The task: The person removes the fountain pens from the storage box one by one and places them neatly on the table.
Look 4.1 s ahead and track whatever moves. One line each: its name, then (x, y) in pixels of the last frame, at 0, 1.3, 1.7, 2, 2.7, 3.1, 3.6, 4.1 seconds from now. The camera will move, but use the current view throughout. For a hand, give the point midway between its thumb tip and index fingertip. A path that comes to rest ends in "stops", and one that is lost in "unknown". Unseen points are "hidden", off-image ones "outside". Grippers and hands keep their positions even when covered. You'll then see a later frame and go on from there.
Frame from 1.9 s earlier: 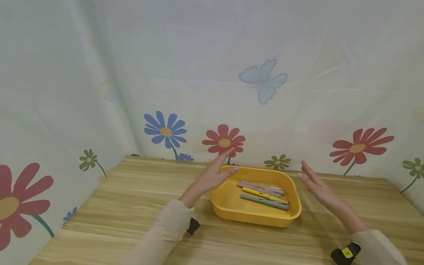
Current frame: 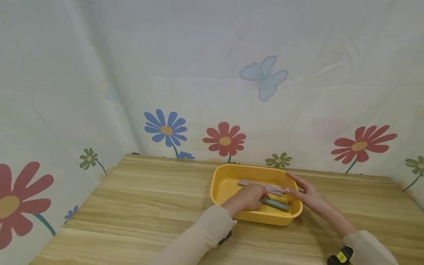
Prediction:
gray-blue fountain pen: (266, 202) (260, 192) (242, 179) (226, 173) (193, 169) (190, 173) (191, 177) (191, 179)
left hand: (258, 199) (248, 189) (233, 178) (219, 172) (188, 169) (185, 172) (186, 175) (186, 178)

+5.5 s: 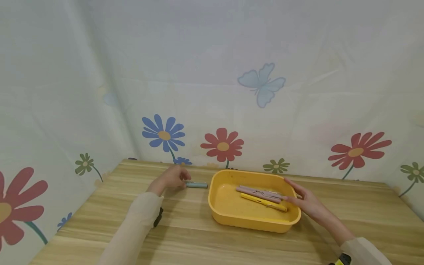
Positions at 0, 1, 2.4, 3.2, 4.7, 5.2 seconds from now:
yellow fountain pen: hidden hidden hidden hidden (255, 213) (253, 203)
left hand: (184, 181) (215, 182) (251, 211) (249, 215) (241, 209) (239, 201)

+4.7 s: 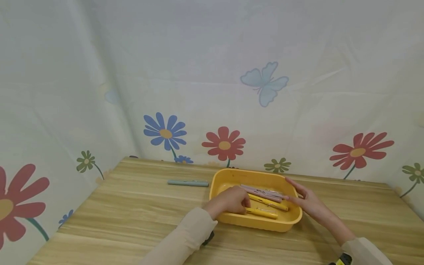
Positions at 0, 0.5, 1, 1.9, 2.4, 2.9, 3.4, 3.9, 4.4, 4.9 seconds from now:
yellow fountain pen: (256, 212) (254, 202) (246, 191) (219, 179) (202, 179) (188, 186) (188, 189) stops
left hand: (242, 208) (240, 200) (229, 189) (202, 179) (186, 179) (174, 184) (176, 188) stops

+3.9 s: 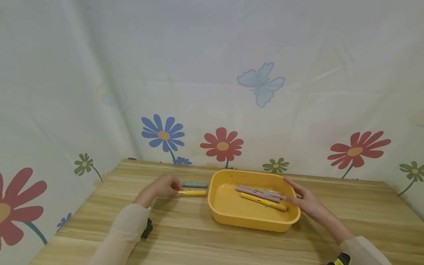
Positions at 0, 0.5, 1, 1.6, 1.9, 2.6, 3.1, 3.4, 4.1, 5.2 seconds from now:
yellow fountain pen: (263, 202) (263, 202) (263, 202) (263, 202) (263, 202) (263, 202) (263, 202) (263, 202) (264, 201) (262, 213)
left hand: (177, 191) (178, 191) (176, 192) (179, 187) (187, 184) (219, 181) (241, 185) (251, 191) (252, 200) (248, 209)

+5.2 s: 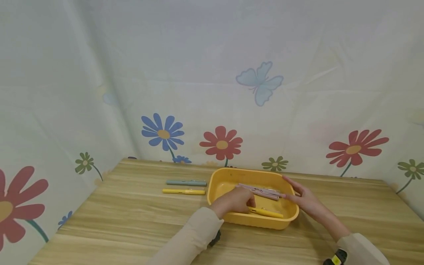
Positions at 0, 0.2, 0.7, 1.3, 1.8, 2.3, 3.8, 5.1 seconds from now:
yellow fountain pen: (261, 211) (260, 212) (258, 203) (251, 197) (240, 192) (226, 190) (182, 195) (181, 200)
left hand: (247, 207) (246, 208) (244, 202) (237, 196) (227, 191) (214, 189) (172, 194) (173, 198)

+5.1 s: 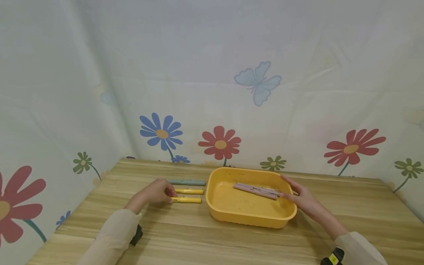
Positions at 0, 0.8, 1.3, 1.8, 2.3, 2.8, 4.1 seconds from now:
left hand: (172, 198) (172, 198) (181, 192) (203, 188) (227, 192) (245, 202) (246, 212)

